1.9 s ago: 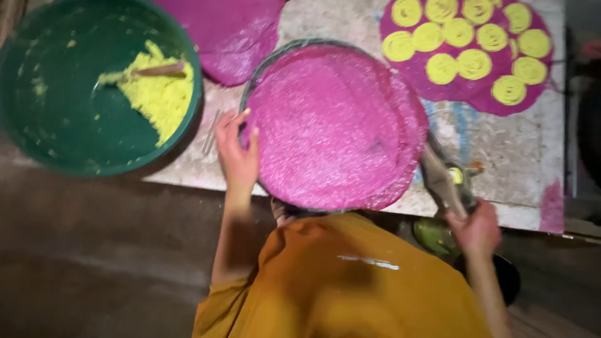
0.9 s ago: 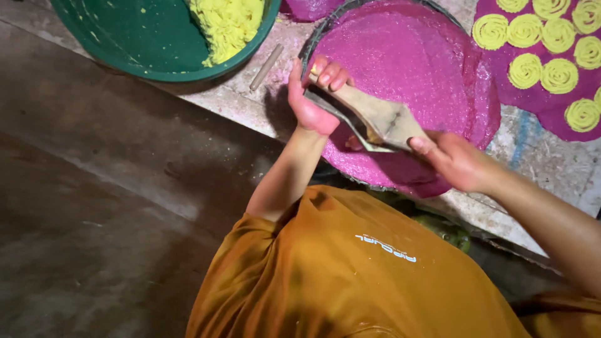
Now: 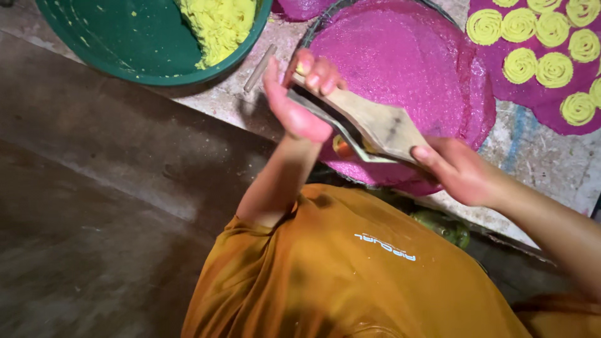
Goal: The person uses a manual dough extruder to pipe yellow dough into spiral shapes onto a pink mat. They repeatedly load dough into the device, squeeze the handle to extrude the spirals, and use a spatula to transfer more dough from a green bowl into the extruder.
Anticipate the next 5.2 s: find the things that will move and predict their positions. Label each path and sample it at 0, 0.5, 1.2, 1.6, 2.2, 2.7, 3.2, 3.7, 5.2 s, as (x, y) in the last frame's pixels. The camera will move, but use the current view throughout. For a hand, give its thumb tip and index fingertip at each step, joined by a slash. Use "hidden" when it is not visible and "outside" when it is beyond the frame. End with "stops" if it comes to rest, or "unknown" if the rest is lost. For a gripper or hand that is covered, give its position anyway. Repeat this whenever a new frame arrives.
wooden dough extruder with copper barrel: (377, 131) (367, 117) (376, 109) (404, 138) (460, 196) (458, 136) (462, 117) (504, 140) (292, 193)
left hand: (271, 61)/(303, 76) (256, 47)/(291, 61) (274, 32)/(307, 48) (303, 66)/(330, 83) (365, 68)/(398, 66) (383, 138)/(394, 120) (359, 123)/(365, 107) (344, 133)/(350, 125) (263, 154)/(275, 142)
right hand: (417, 148)/(413, 158) (404, 135)/(404, 145) (412, 128)/(406, 133) (439, 149)/(443, 174) (516, 225)/(485, 218) (501, 168)/(479, 188) (490, 152)/(458, 167) (518, 178)/(475, 172) (414, 263)/(432, 244)

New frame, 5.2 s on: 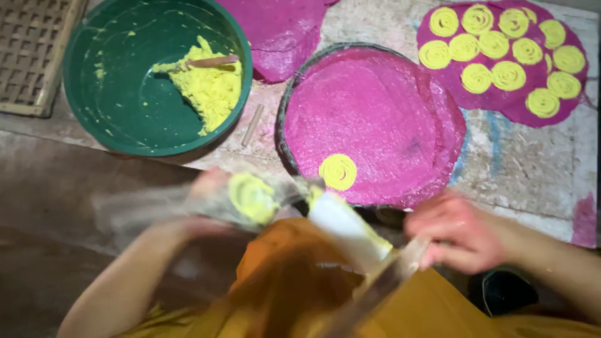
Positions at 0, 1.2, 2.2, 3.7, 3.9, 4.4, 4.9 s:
wooden dough extruder with copper barrel: (300, 230) (142, 110) (143, 105) (91, 61) (109, 55) (141, 97) (118, 63)
wooden spatula: (197, 64) (211, 71) (182, 116) (181, 100) (154, 86) (166, 107) (226, 99)
left hand: (269, 201)/(277, 189) (156, 122)/(132, 106) (118, 116)/(129, 106) (125, 78)/(65, 44) (138, 78)/(87, 45) (158, 104)/(139, 62) (141, 99)/(137, 83)
right hand: (415, 268)/(428, 249) (226, 72)/(211, 71) (200, 105)/(206, 107) (212, 113)/(201, 92) (184, 109)/(171, 84) (192, 114)/(192, 107) (250, 100)/(243, 98)

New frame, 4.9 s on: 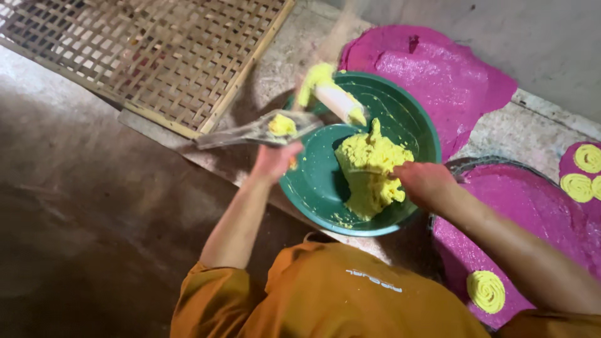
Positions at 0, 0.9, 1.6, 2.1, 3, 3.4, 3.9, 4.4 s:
wooden dough extruder with copper barrel: (296, 113) (447, 272) outside (587, 283) (538, 291) (527, 278) (548, 282) (533, 287)
round tray lined with pink mat: (516, 244) (516, 244) (516, 244) (482, 246) (490, 245) stops
wooden spatula: (385, 173) (377, 182) stops
left hand: (301, 146)/(299, 132) (435, 257)/(447, 260) (440, 204)/(449, 186) (407, 219)/(397, 196) (492, 217)/(513, 213) (477, 194)/(494, 200) (493, 192)/(513, 200) (481, 191)/(502, 203)
right hand: (407, 180)/(395, 175) (475, 302)/(492, 287) outside/(545, 293) outside/(547, 289) (576, 334)/outside (554, 320)/(517, 336) (582, 330)/(539, 336) (566, 334)/outside

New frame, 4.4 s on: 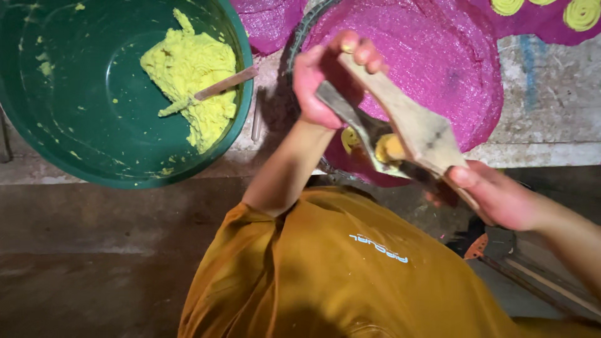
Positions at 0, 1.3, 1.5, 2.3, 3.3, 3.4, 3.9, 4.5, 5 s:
wooden dough extruder with copper barrel: (413, 141) (385, 118) (402, 141) (465, 150) (525, 149) (528, 148) (519, 143) (490, 127) (398, 129)
left hand: (317, 47)/(346, 54) (286, 14)/(317, 25) (308, 46)/(337, 55) (391, 125)/(402, 115) (342, 117)/(353, 114) (342, 118)/(357, 109) (342, 123)/(363, 101) (309, 112)/(284, 89) (302, 48)/(349, 41)
right hand: (459, 170)/(434, 188) (421, 149)/(406, 168) (440, 168)/(420, 192) (508, 185)/(471, 189) (555, 211)/(481, 168) (557, 210)/(482, 168) (543, 204)/(478, 166) (517, 177)/(457, 155) (437, 142)/(410, 166)

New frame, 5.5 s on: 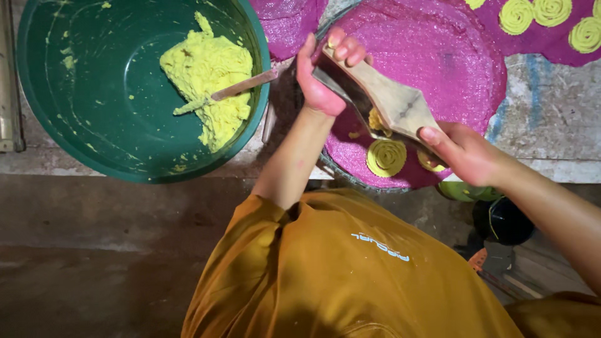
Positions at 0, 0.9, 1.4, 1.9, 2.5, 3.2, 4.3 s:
wooden dough extruder with copper barrel: (394, 111) (402, 126) (374, 117) (397, 95) (444, 102) (374, 85) (388, 174)
left hand: (310, 35)/(332, 47) (296, 42)/(332, 55) (267, 36)/(303, 47) (305, 3)/(338, 20) outside/(364, 13) outside/(293, 12) (284, 80)/(317, 99)
right hand: (426, 129)/(424, 152) (441, 145)/(436, 175) (411, 140)/(413, 170) (428, 117)/(424, 125) (483, 134)/(467, 153) (410, 106)/(409, 124) (434, 193)/(416, 211)

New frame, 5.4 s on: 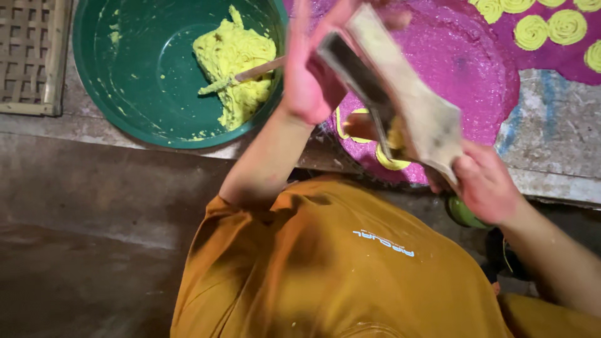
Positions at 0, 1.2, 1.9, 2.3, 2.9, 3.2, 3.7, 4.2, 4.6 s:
wooden dough extruder with copper barrel: (421, 130) (521, 154) (519, 150) (518, 149) (527, 160) (460, 139) (290, 149) (278, 148) (278, 147)
left hand: (311, 28)/(371, 18) (293, 128)/(288, 122) (314, 135)/(306, 121) (345, 171)/(349, 150) (379, 167)/(366, 131) (410, 164)/(419, 111) (288, 125)/(272, 97) (284, 126)/(268, 100) (288, 128)/(269, 102)
right hand: (461, 156)/(429, 164) (548, 199)/(491, 178) (542, 194)/(483, 182) (540, 189)/(476, 181) (546, 200)/(485, 189) (486, 185)/(446, 175) (373, 176)/(384, 163) (391, 169)/(395, 163) (387, 159)/(393, 153)

